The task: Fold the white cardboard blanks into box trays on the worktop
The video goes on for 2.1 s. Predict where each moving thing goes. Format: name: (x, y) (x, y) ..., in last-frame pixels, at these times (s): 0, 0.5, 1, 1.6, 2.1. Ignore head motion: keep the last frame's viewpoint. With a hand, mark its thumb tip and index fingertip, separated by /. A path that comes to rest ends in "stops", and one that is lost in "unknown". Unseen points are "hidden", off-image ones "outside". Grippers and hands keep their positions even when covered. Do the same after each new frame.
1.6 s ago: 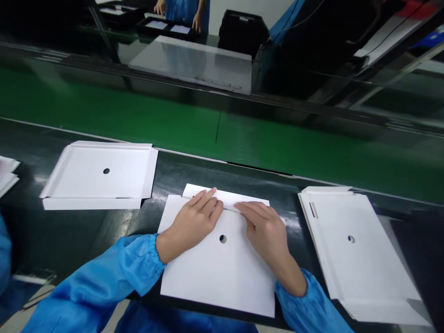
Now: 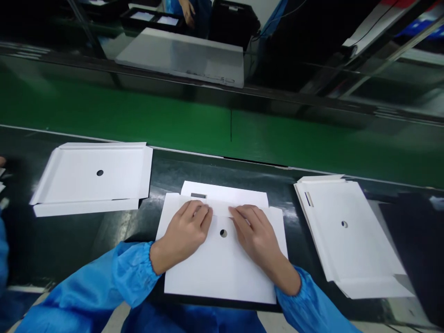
left hand: (204, 217)/(211, 208) (208, 217)/(215, 209) (210, 215)/(217, 207) (211, 205)/(213, 206) (214, 204)/(210, 192)
right hand: (238, 219)/(231, 209) (229, 219)/(229, 209) (233, 217)/(229, 208) (234, 211)/(228, 206) (231, 206)/(230, 203)

